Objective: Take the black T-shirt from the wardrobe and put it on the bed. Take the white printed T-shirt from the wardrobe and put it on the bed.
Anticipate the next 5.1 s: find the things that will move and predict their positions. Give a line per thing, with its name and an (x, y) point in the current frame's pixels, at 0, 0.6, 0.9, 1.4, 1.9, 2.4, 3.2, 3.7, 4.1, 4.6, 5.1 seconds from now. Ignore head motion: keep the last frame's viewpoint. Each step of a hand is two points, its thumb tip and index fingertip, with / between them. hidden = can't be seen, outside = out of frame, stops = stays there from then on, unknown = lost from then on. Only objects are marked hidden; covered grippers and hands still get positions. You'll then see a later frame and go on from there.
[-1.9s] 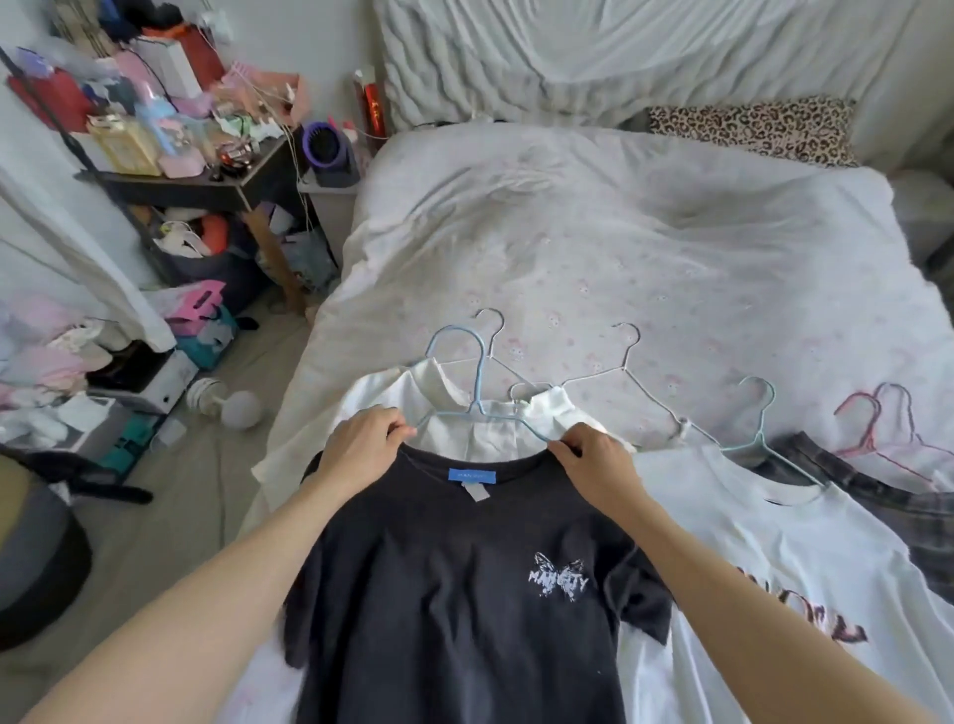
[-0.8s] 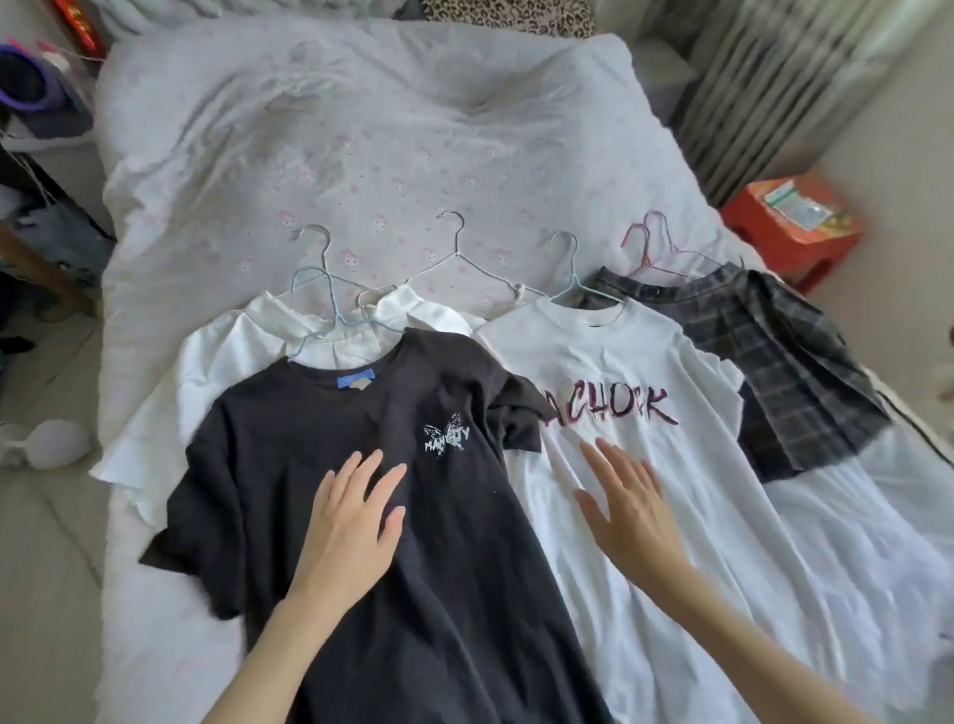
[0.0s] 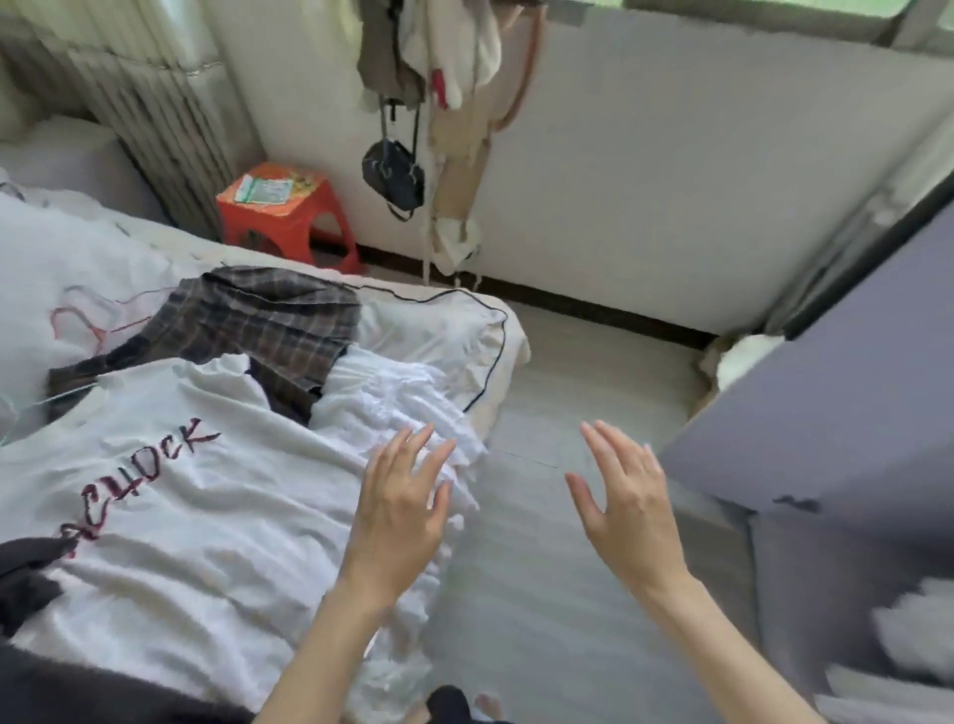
white T-shirt with pink lettering: hidden outside outside outside outside outside outside outside outside (794, 398) (640, 416)
left hand: (442, 479)/(450, 443) (867, 402)/(871, 396) outside outside outside outside outside outside outside (816, 330)/(796, 332) (586, 367)/(582, 377)
right hand: (574, 472)/(587, 430) outside outside outside outside outside outside outside outside (905, 288)/(883, 301) (677, 251)/(662, 267)

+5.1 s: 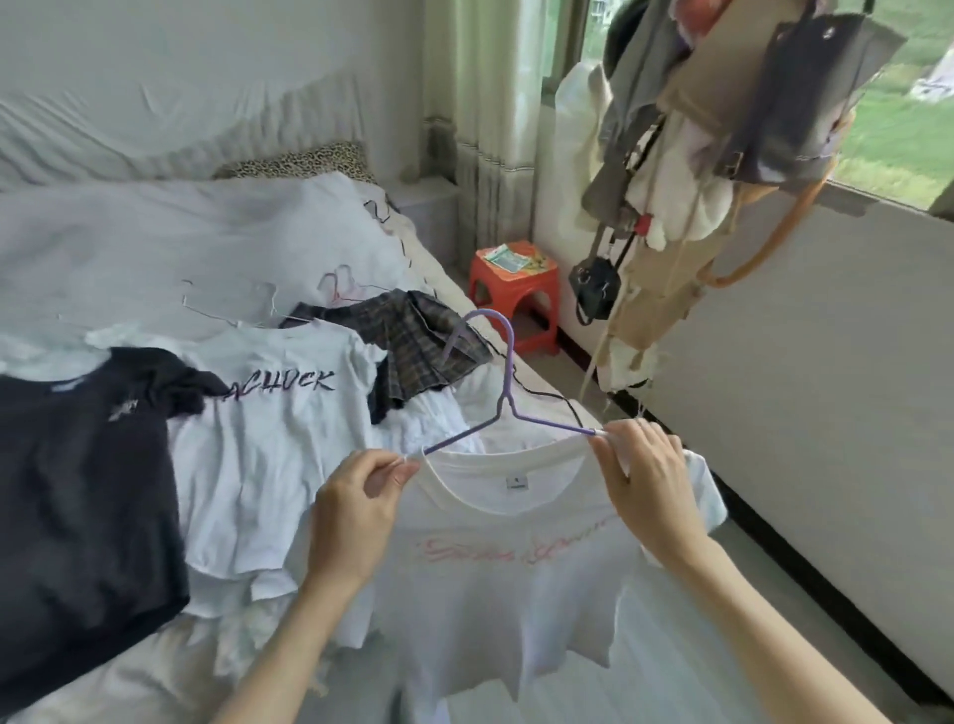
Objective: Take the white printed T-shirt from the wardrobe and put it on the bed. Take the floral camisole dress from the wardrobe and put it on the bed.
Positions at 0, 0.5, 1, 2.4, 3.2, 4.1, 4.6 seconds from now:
white T-shirt with pink lettering: (507, 579) (432, 396) (419, 340) (439, 381) stops
left hand: (416, 465)/(404, 469) (342, 323)/(342, 326) (344, 267)/(343, 271) (389, 285)/(390, 279) (594, 396)/(621, 390) unknown
right hand: (600, 433)/(602, 447) (468, 275)/(475, 280) (432, 243)/(437, 249) (452, 291)/(460, 275) (677, 491)/(742, 479) unknown

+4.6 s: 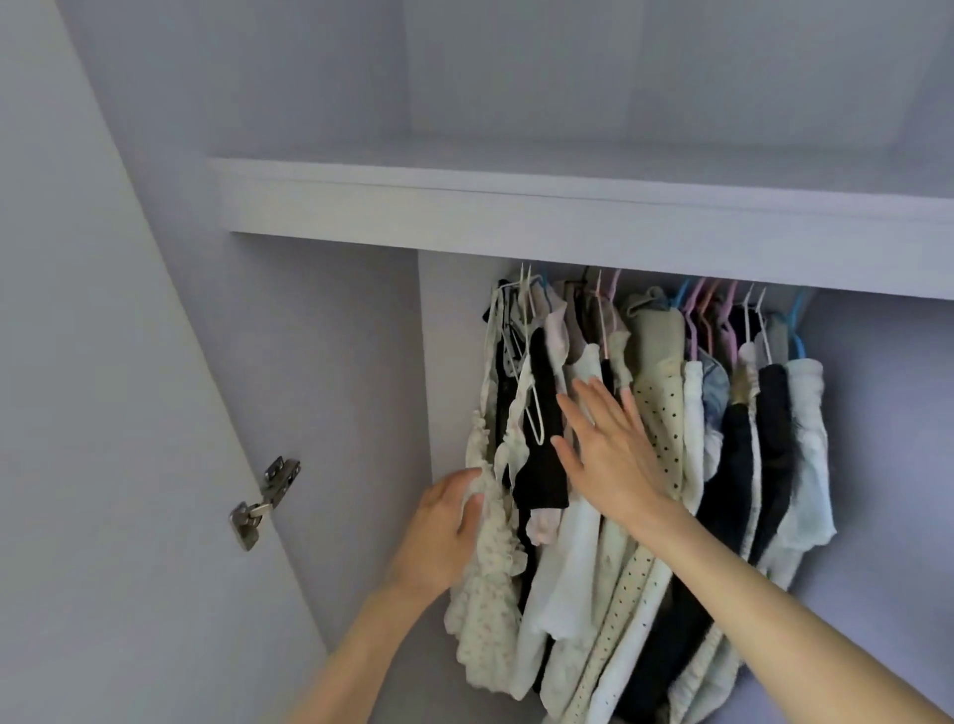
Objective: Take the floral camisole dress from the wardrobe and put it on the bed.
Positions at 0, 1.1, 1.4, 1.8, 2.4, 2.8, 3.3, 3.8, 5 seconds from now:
floral camisole dress: (489, 575) (500, 537) (489, 548) (467, 566) outside outside outside outside hidden
left hand: (476, 490)/(480, 461) (504, 345)/(516, 347) (489, 350)/(510, 348) (473, 373)/(487, 370) (417, 618)/(430, 604) outside unknown
right hand: (560, 440)/(568, 401) (589, 409)/(581, 379) (586, 409)/(578, 380) (583, 402)/(571, 383) (380, 490)/(379, 502) outside outside unknown

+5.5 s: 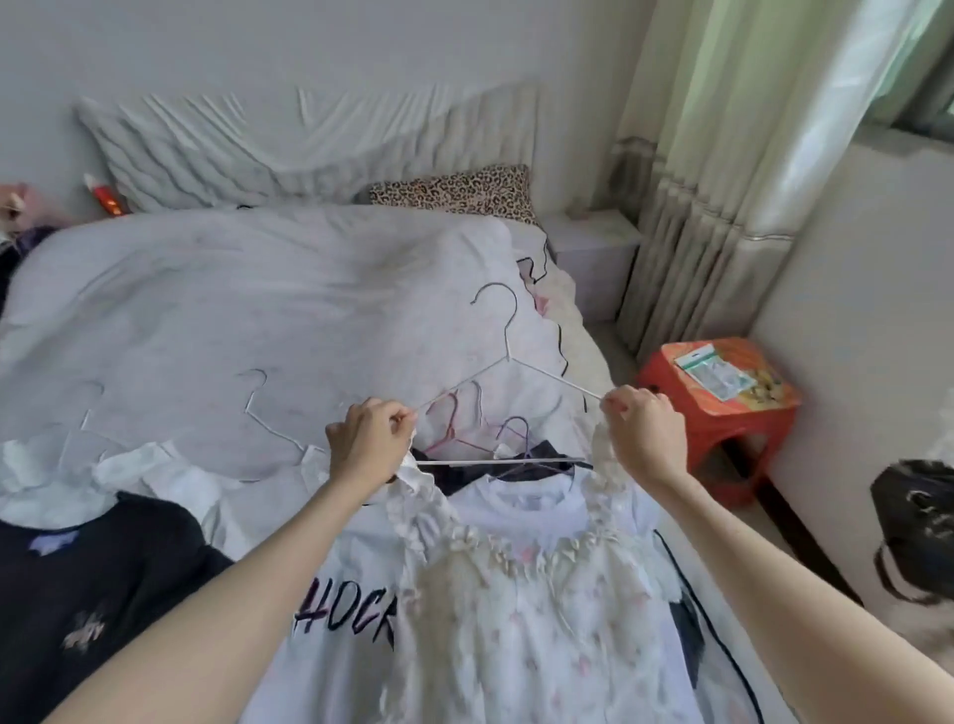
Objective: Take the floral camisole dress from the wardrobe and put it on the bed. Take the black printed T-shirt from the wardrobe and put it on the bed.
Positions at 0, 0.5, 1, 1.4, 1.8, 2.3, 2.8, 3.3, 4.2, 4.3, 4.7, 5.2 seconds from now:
floral camisole dress: (534, 642) (531, 652) (524, 650) outside stops
left hand: (408, 407)/(407, 422) (435, 461)/(435, 467) (459, 473)/(458, 448) (549, 587)/(558, 540) outside unknown
right hand: (616, 404)/(605, 405) (572, 460)/(570, 466) (569, 488)/(576, 460) (647, 667)/(680, 619) outside unknown

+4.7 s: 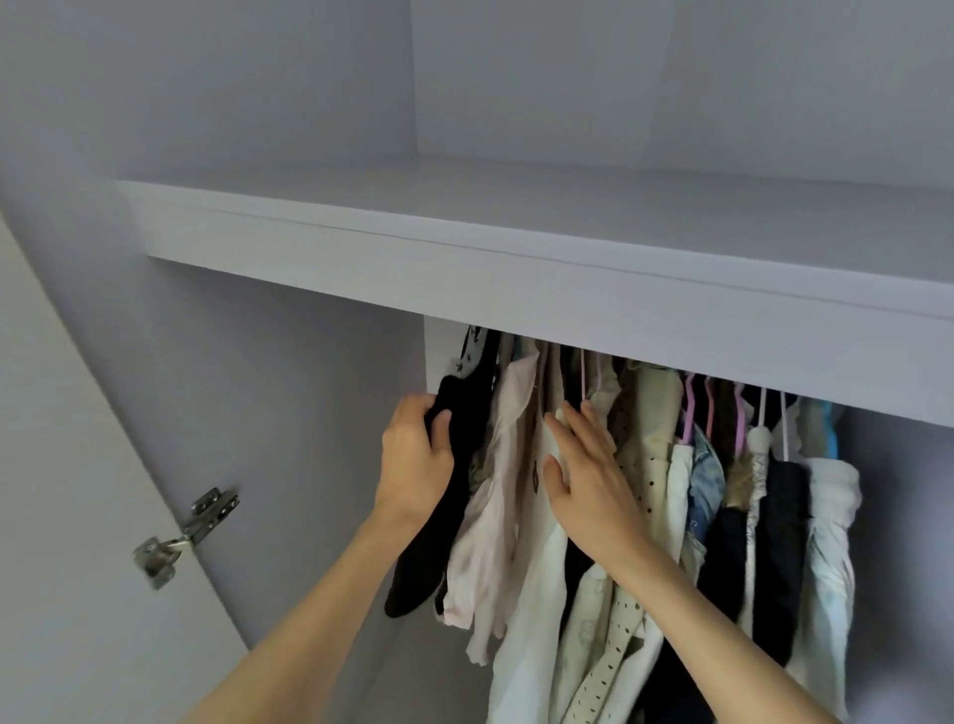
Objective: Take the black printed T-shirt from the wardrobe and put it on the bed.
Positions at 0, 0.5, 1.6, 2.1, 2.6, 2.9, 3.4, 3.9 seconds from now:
black printed T-shirt with star collar: (444, 500) (390, 648) outside outside hidden hidden hidden hidden
left hand: (440, 407)/(444, 402) (310, 614)/(319, 602) outside unknown
right hand: (546, 448)/(546, 405) (337, 503)/(324, 510) outside unknown

